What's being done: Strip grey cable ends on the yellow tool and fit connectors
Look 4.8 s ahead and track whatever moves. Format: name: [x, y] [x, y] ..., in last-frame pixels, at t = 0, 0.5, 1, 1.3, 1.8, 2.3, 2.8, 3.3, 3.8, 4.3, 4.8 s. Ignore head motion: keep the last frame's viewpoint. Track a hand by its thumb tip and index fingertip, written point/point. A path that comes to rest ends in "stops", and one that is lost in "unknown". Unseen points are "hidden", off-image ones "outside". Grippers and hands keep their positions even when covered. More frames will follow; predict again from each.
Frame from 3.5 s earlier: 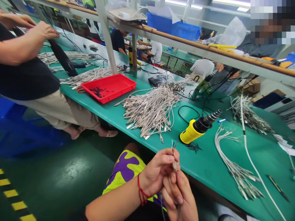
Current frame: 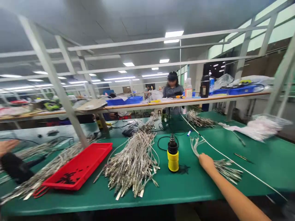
grey cable with metal connectors: hidden hidden [229, 125] [218, 200] [188, 217] [186, 217] [191, 214] [177, 215] outside stops
thin black heat-shrink tube: hidden hidden hidden hidden hidden hidden hidden [188, 175] [181, 193] [177, 193] [176, 195]

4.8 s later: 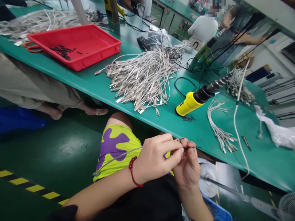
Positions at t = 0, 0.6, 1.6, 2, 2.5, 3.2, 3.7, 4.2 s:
thin black heat-shrink tube: [195, 147] [193, 146] [194, 147] [195, 147] [194, 146] [192, 146] [191, 146] [189, 146]

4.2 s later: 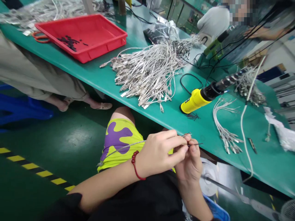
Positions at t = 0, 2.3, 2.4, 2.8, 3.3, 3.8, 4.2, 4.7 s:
grey cable with metal connectors: [140, 142] hidden [191, 134] [236, 161] [253, 191] [269, 184] [265, 171] [248, 175]
thin black heat-shrink tube: [196, 144] hidden hidden [248, 98] [275, 102] [264, 118] [254, 158] [239, 157]

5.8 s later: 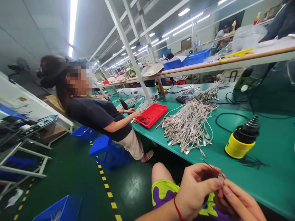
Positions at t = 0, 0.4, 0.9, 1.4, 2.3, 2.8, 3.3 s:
grey cable with metal connectors: [220, 184] [217, 196] [219, 195] [219, 195] [236, 189] [226, 171] [230, 166]
left hand: [226, 186]/[221, 173] [225, 185]/[220, 176] [228, 185]/[222, 174] [228, 185]/[224, 175] [237, 191]/[249, 203] unknown

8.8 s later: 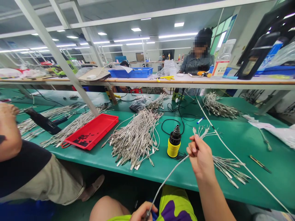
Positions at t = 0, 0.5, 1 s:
grey cable with metal connectors: [171, 173] [185, 174] [179, 169]
right hand: [196, 135]/[191, 139] [184, 135]/[182, 137] [182, 132]/[181, 135]

